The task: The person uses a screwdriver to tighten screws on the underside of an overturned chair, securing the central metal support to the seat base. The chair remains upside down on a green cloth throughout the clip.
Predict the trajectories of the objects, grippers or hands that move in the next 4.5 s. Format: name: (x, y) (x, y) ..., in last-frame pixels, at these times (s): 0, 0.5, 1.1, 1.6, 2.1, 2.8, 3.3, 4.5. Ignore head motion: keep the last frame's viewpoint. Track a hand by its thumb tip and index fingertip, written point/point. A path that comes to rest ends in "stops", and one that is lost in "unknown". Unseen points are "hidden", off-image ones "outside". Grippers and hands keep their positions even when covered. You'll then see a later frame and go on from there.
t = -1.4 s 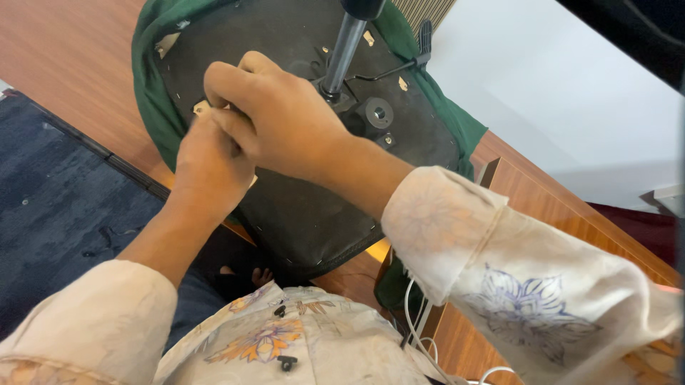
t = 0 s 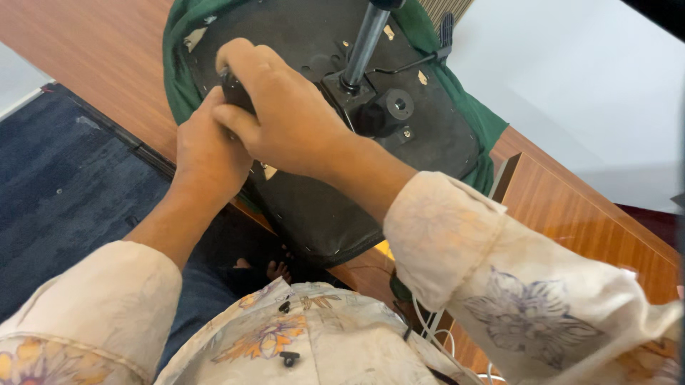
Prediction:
black-handled screwdriver: (237, 94) (244, 101) (245, 117) (253, 103) (255, 99) (259, 101) stops
left hand: (255, 122)/(247, 109) (257, 127)/(257, 119) (260, 125)/(254, 117) (266, 126)/(260, 114) (265, 121)/(262, 102) (277, 126)/(265, 97) (266, 125)/(259, 115) (271, 137)/(270, 133)
right hand: (223, 112)/(229, 72) (227, 116)/(235, 83) (241, 112)/(243, 87) (241, 110)/(252, 87) (255, 113)/(257, 84) (255, 117)/(252, 85) (257, 122)/(250, 96) (253, 115)/(262, 94)

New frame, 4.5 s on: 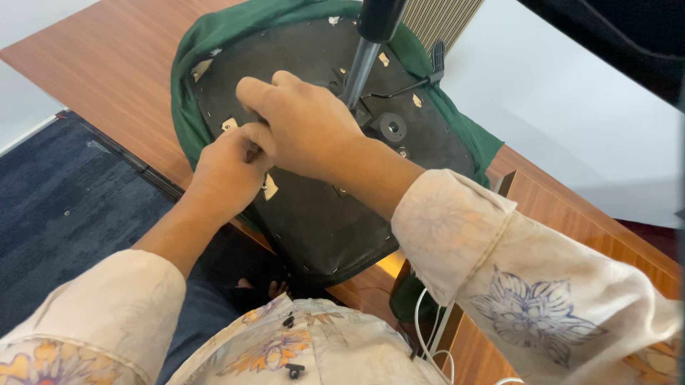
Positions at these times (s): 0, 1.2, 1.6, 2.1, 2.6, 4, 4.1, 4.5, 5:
left hand: (270, 155)/(268, 150) (269, 153)/(263, 153) (276, 154)/(272, 151) (270, 147)/(264, 130) (277, 151)/(267, 141) (262, 140)/(262, 130) (260, 140)/(260, 126) (259, 141)/(256, 122) (264, 149)/(263, 141)
right hand: (252, 134)/(261, 115) (247, 134)/(251, 116) (252, 126)/(260, 105) (246, 123)/(266, 107) (256, 134)/(262, 119) (245, 136)/(243, 112) (249, 138)/(241, 115) (251, 128)/(247, 107) (244, 128)/(260, 107)

